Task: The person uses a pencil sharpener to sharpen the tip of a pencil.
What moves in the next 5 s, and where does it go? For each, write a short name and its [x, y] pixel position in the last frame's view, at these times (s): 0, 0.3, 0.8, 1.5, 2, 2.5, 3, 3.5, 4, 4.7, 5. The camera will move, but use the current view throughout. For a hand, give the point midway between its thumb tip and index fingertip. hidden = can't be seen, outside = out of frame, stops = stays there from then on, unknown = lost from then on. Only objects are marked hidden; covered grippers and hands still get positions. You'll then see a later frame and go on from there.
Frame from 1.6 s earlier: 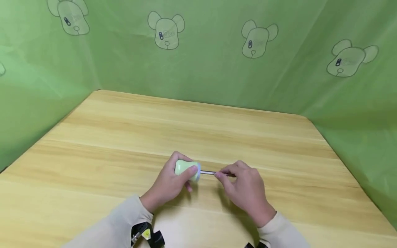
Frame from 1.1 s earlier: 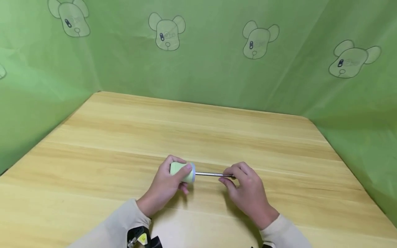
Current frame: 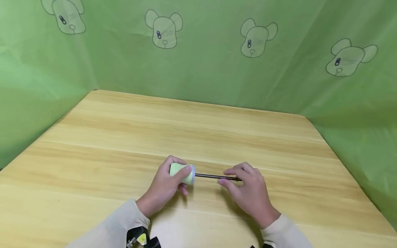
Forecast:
right hand: [231, 178] [232, 174] [235, 176] [232, 170] [233, 175] [231, 180] [230, 175] [230, 178] [233, 176] stops

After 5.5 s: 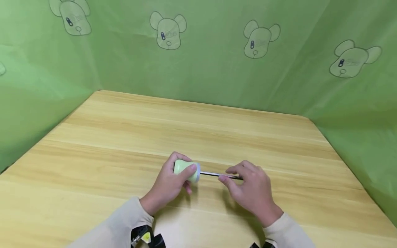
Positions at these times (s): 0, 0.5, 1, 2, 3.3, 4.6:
right hand: [231, 175] [235, 177] [236, 181] [237, 182] [235, 186] [236, 178]

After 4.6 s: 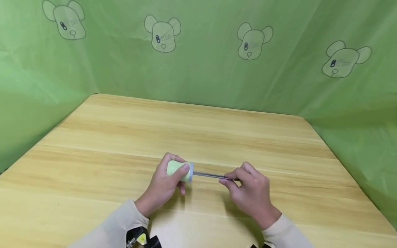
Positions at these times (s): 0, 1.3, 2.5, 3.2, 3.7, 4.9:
black striped pencil: [215, 176] [216, 177] [217, 185] [218, 178] stops
left hand: [197, 164] [200, 166] [203, 170] [201, 167] stops
right hand: [232, 178] [229, 176] [231, 189] [231, 181] [229, 182] [228, 183]

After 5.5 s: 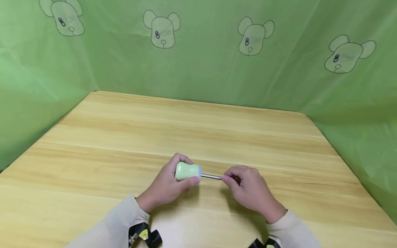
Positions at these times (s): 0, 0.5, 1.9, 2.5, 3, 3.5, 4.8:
green pencil sharpener with blue cap: [188, 172] [186, 173] [175, 166] [171, 164] [170, 165] [168, 162] [164, 164]
black striped pencil: [221, 178] [220, 179] [225, 173] [229, 171] [232, 168] [243, 169] [249, 182]
left hand: [205, 171] [203, 176] [193, 168] [190, 165] [187, 161] [182, 158] [177, 161]
right hand: [231, 179] [227, 181] [240, 178] [242, 177] [245, 174] [249, 169] [255, 176]

